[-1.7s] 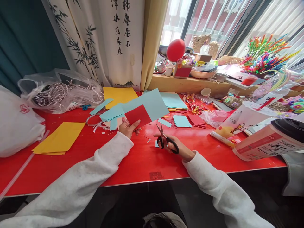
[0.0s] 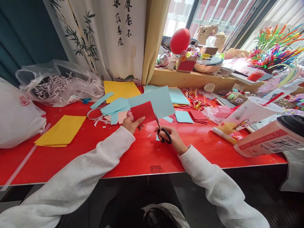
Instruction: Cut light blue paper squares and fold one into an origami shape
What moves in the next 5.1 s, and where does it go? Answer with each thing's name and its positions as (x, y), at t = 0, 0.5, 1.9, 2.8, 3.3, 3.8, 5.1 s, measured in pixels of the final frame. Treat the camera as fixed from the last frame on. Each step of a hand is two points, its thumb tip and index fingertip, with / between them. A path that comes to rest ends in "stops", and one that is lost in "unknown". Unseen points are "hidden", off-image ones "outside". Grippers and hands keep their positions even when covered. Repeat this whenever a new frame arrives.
red paper square: (143, 113) (143, 113) (147, 116) (148, 119) (149, 119) (149, 119) (152, 121)
light blue paper sheet: (151, 99) (151, 99) (154, 103) (155, 105) stops
left hand: (146, 117)/(137, 123) (146, 117)/(138, 124) (149, 120)/(140, 126) (151, 122)/(143, 129) (152, 122)/(143, 130) (151, 123)/(144, 131) (155, 125)/(145, 132)
right hand: (159, 131)/(157, 133) (158, 132)/(156, 133) (158, 131)/(157, 132) (159, 129)/(156, 131) (159, 129)/(159, 134) (159, 129)/(161, 136) (161, 128)/(164, 136)

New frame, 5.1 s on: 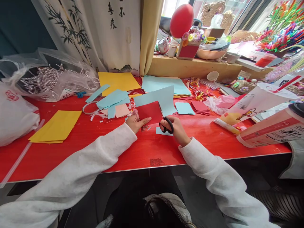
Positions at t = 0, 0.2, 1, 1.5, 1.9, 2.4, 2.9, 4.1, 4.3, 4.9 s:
black-handled scissors: (165, 123) (165, 123) (166, 122) (167, 122) (167, 121) (168, 121) (167, 120) (167, 118) stops
light blue paper sheet: (154, 98) (154, 97) (153, 98) (152, 99) (151, 100) (151, 101) stops
right hand: (160, 120)/(163, 128) (160, 120)/(164, 130) (160, 119)/(164, 130) (163, 118)/(165, 130) (162, 118)/(165, 130) (163, 118)/(166, 129) (162, 117)/(166, 125) (161, 114)/(169, 119) (160, 114)/(169, 119) (160, 112)/(170, 116)

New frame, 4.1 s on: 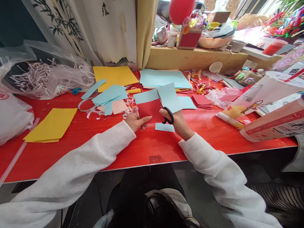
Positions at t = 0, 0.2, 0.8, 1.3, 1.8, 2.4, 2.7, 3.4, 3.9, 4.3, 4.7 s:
black-handled scissors: (166, 113) (166, 113) (166, 111) (167, 111) (167, 105) (169, 104) (168, 106) (168, 103) (170, 103) stops
red paper square: (151, 111) (150, 111) (151, 111) (151, 112) (152, 115) (154, 111) (151, 109) (144, 104) stops
light blue paper sheet: (147, 96) (147, 96) (147, 97) (148, 97) (151, 99) (157, 96) (159, 95) (160, 99) stops
left hand: (154, 117)/(145, 123) (154, 117)/(145, 122) (154, 118)/(147, 123) (154, 118)/(148, 123) (154, 119)/(147, 124) (153, 114)/(150, 112) (156, 117)/(152, 116) (143, 107)/(142, 108) (145, 108)/(145, 107) (145, 109)/(145, 110) (146, 109)/(143, 112)
right hand: (159, 109)/(168, 114) (158, 109)/(168, 114) (159, 107)/(169, 111) (160, 106)/(169, 114) (162, 103)/(166, 111) (161, 108)/(163, 103) (159, 107)/(162, 108) (158, 106)/(161, 101) (160, 105)/(164, 100) stops

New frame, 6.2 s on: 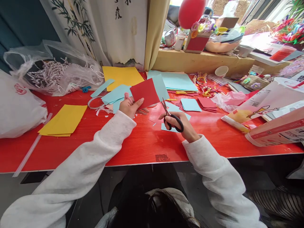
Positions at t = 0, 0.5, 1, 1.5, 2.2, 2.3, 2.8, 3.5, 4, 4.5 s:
red paper square: (145, 94) (147, 95) (147, 95) (149, 98) (150, 100) (150, 100) (150, 100) (150, 101) (151, 102) (153, 103)
light blue paper sheet: (161, 87) (163, 90) (161, 90) (164, 93) (165, 95) (165, 95) (166, 95) (165, 95) (165, 97) hidden
left hand: (147, 98)/(145, 101) (148, 100)/(145, 107) (149, 100)/(148, 106) (151, 103)/(149, 108) (152, 104)/(149, 111) (153, 105)/(150, 112) (153, 105)/(151, 111) (153, 106)/(151, 112) (154, 107)/(152, 112) (155, 109)/(153, 115)
right hand: (164, 117)/(165, 124) (163, 117)/(163, 123) (162, 117)/(165, 123) (163, 114)/(164, 121) (162, 112)/(167, 123) (162, 113)/(167, 122) (161, 113)/(166, 122) (162, 111)/(165, 121) stops

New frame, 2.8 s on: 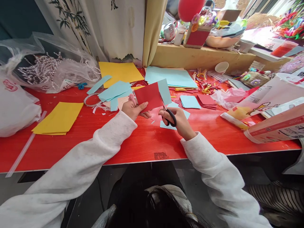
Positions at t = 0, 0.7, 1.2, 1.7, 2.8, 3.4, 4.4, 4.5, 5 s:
black-handled scissors: (167, 114) (167, 112) (167, 112) (168, 111) (169, 111) (172, 111) (147, 123) stops
red paper square: (149, 97) (149, 97) (149, 98) (151, 100) (153, 101) (152, 102) (151, 102) (151, 101) (160, 103)
light blue paper sheet: (164, 91) (164, 92) (164, 93) hidden hidden hidden hidden hidden (164, 115)
small light blue paper strip: hidden hidden hidden (163, 93) (167, 96) (171, 97) (172, 102) stops
left hand: (151, 102)/(149, 108) (151, 102)/(149, 109) (152, 104)/(150, 110) (153, 106)/(151, 112) (155, 108)/(152, 115) (152, 106)/(150, 109) (153, 107)/(149, 101) (152, 106)/(146, 100) (152, 107)/(148, 103)
right hand: (160, 110)/(165, 119) (160, 108)/(163, 118) (160, 107)/(165, 120) (160, 107)/(165, 119) (163, 104)/(168, 119) (168, 101)/(166, 112) (161, 109)/(160, 113) (161, 108)/(161, 114) (172, 107)/(171, 111)

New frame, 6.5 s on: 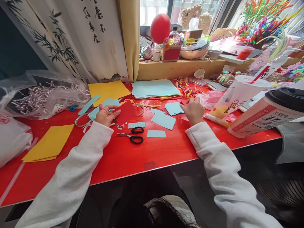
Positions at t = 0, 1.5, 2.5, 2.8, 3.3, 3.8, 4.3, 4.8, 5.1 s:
red paper square: (125, 112) (138, 117) (138, 116) (138, 116) (138, 116) (138, 116) (139, 119) (141, 121) (133, 119)
light blue paper rectangle: (164, 120) (134, 104) (134, 103) (134, 103) (135, 103) (134, 103) (138, 105) (149, 110) (144, 111)
left hand: (124, 112)/(118, 108) (132, 117)/(126, 109) (136, 122)/(134, 120) (135, 121)/(134, 118) (134, 120)/(132, 117) (134, 120)/(133, 117) (136, 122)/(135, 119) (133, 117)/(134, 114) (139, 120)/(137, 118)
right hand: (180, 105)/(187, 104) (142, 120)/(137, 113) (145, 116)/(140, 116) (144, 116)/(141, 117) (144, 119)/(139, 114) (145, 117)/(139, 115) (149, 111)/(146, 111) (147, 117)/(144, 116) (141, 116)/(139, 117)

